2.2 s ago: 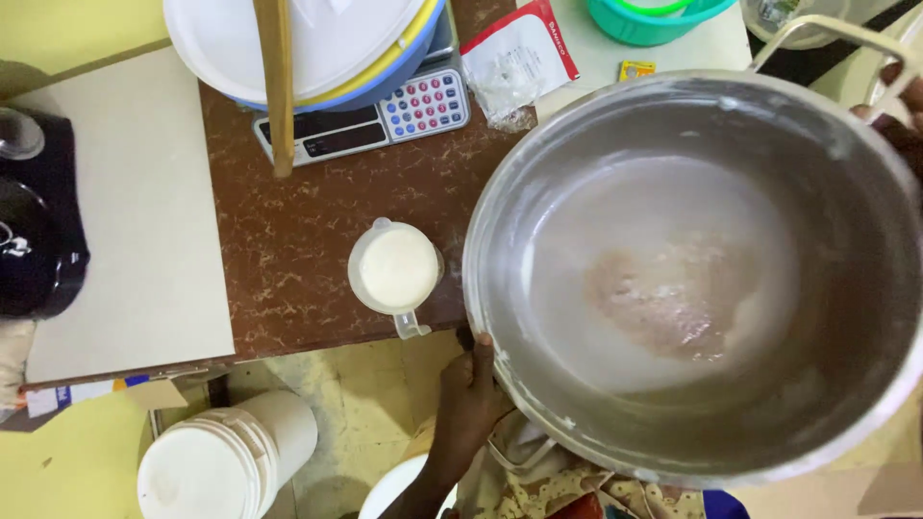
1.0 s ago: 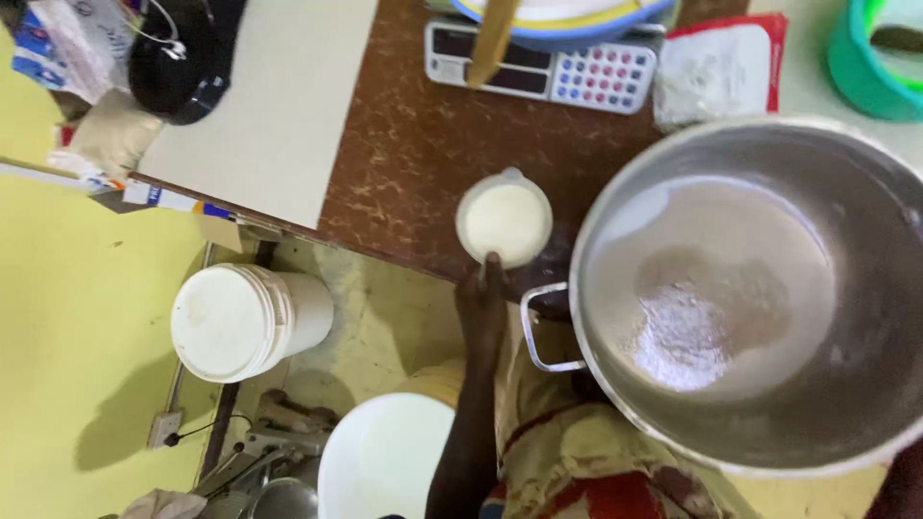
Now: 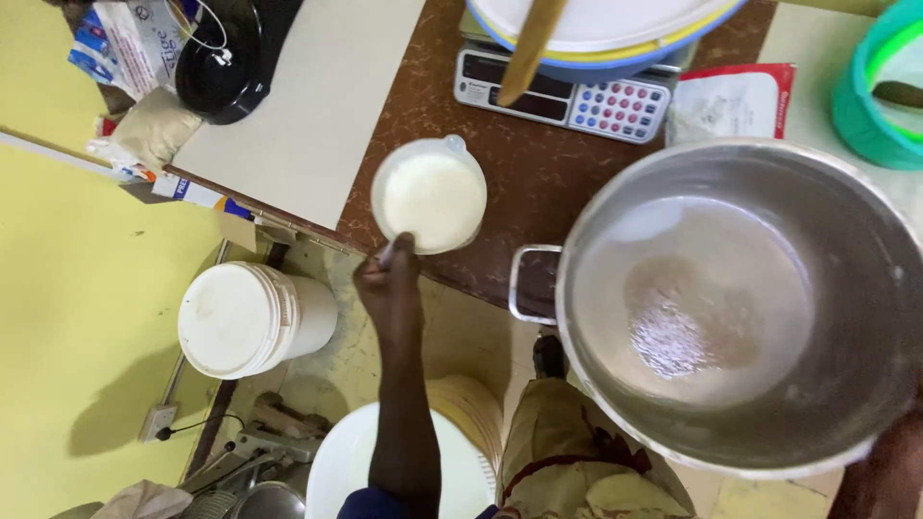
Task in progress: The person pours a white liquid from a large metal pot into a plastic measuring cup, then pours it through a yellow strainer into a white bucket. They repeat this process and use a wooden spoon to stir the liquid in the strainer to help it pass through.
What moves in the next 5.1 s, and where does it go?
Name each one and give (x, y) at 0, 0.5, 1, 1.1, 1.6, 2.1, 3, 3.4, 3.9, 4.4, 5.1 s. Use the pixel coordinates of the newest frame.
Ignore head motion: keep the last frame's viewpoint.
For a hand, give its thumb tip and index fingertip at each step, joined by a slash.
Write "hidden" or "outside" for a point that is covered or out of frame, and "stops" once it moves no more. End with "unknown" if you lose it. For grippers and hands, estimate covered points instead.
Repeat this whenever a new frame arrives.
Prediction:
clear plastic measuring cup: (428, 196) (708, 352) outside outside outside outside outside outside outside outside outside
left hand: (410, 233)/(424, 261) (613, 371)/(606, 370) outside outside outside outside outside outside outside outside outside

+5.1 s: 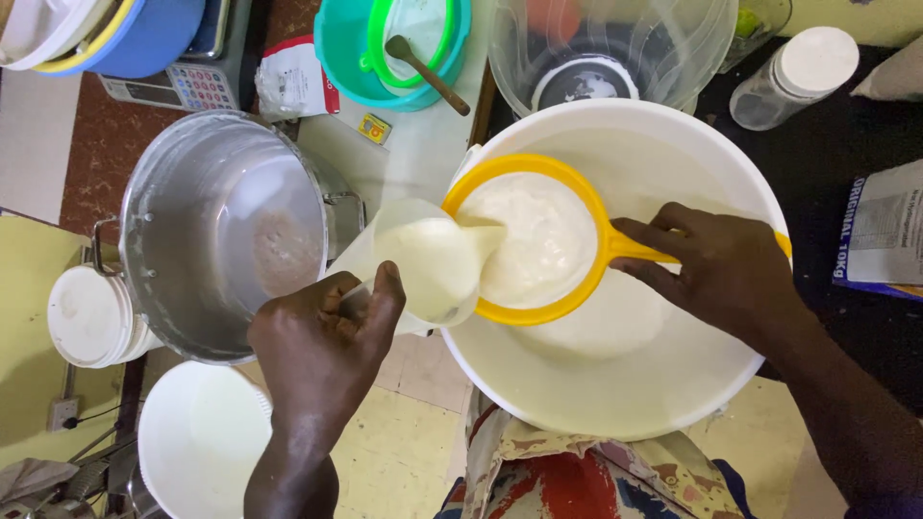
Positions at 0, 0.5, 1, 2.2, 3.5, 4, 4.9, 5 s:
clear plastic measuring cup: (411, 267) (416, 263) (415, 262) (431, 228) (286, 251) stops
yellow strainer: (526, 239) (532, 223) (533, 229) (539, 248) (522, 259) (536, 241) stops
wooden spoon: (427, 75) (427, 75) (427, 75) (427, 75) (428, 75) (262, 236) (443, 325) (448, 337)
left hand: (386, 270)/(345, 342) (402, 266)/(358, 335) (434, 267)/(394, 327) (509, 292)/(462, 335) (448, 110)/(460, 71) (168, 274)/(237, 244) (460, 310)/(470, 303) (459, 321)/(470, 315)
right hand: (622, 259)/(622, 218) (626, 257)/(625, 216) (628, 259)/(624, 217) (620, 276)/(622, 234) (621, 283)/(623, 244) (630, 280)/(638, 240) stops

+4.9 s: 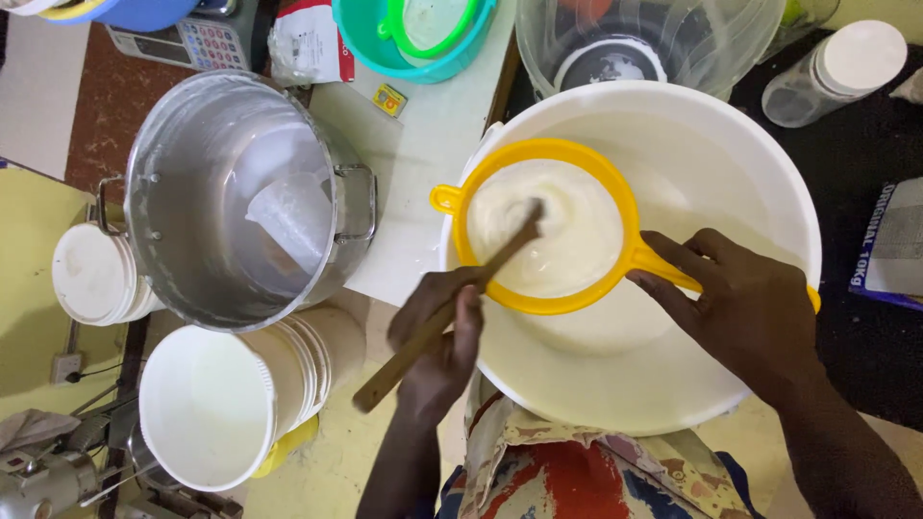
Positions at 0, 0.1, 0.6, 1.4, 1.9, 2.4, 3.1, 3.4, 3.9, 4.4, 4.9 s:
yellow strainer: (547, 226) (550, 226) (547, 220) (545, 217) (549, 215) (547, 214) (549, 216) (553, 210) stops
wooden spoon: (450, 307) (455, 321) (401, 323) (384, 310) (444, 288) (378, 299) (399, 274) (406, 266) (403, 277) (456, 267) (429, 281)
left hand: (468, 293)/(478, 286) (466, 304)/(477, 299) (426, 303)/(438, 301) (409, 287)/(420, 281) (453, 279)/(465, 271) (405, 281)/(422, 278) (412, 264)/(430, 259) (420, 255)/(436, 248) (421, 258)/(441, 262) (447, 261)/(468, 257) (445, 269)/(454, 271)

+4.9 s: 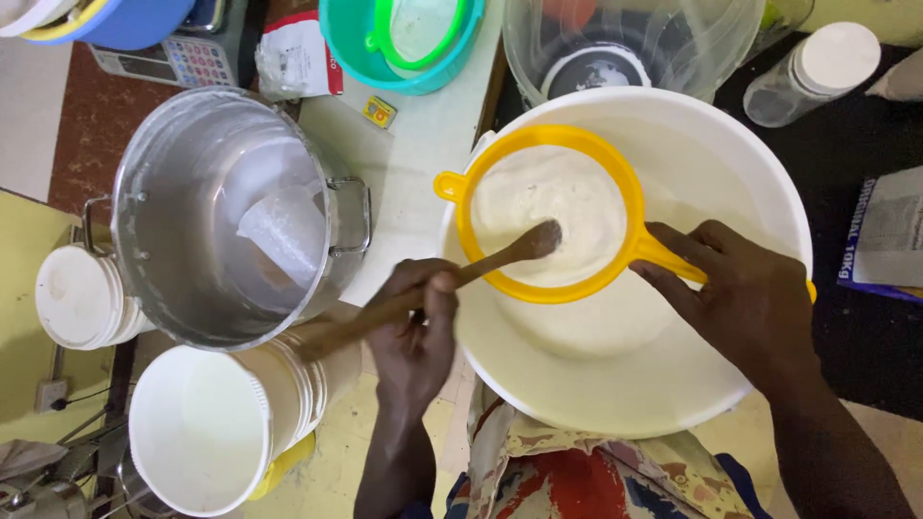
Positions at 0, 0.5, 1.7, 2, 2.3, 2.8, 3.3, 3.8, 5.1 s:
yellow strainer: (551, 215) (552, 214) (550, 212) (546, 214) (551, 210) (551, 213) (555, 205) (556, 204) (595, 212)
wooden spoon: (430, 291) (488, 307) (434, 323) (430, 317) (419, 332) (411, 330) (480, 308) (461, 335) (374, 306)
left hand: (446, 279)/(455, 280) (509, 292)/(509, 267) (456, 271)/(468, 284) (463, 272)/(472, 288) (459, 281)/(464, 301) (448, 280)/(454, 289) (501, 282)/(505, 275) (495, 305)/(500, 294) (368, 321)/(371, 299)
right hand: (645, 263)/(654, 224) (645, 261)/(656, 222) (645, 263)/(655, 224) (644, 265)/(652, 225) (648, 259)/(658, 223) (647, 261)/(657, 223) (647, 259)/(659, 224) (649, 256)/(661, 219) (681, 269)/(691, 225)

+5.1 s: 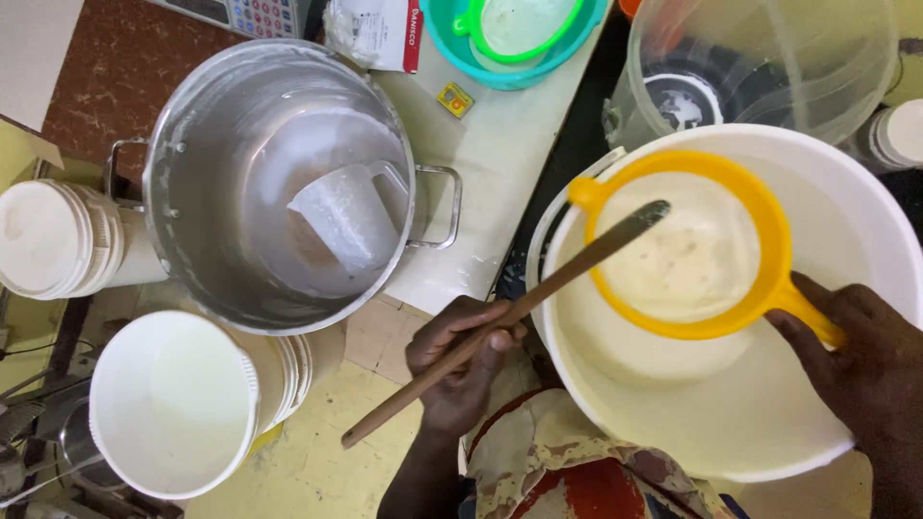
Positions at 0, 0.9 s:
yellow strainer: (687, 245) (734, 295)
wooden spoon: (508, 320) (559, 330)
left hand: (504, 336)/(502, 311) (632, 320)/(647, 302)
right hand: (778, 317)/(793, 276) (835, 386)/(860, 345)

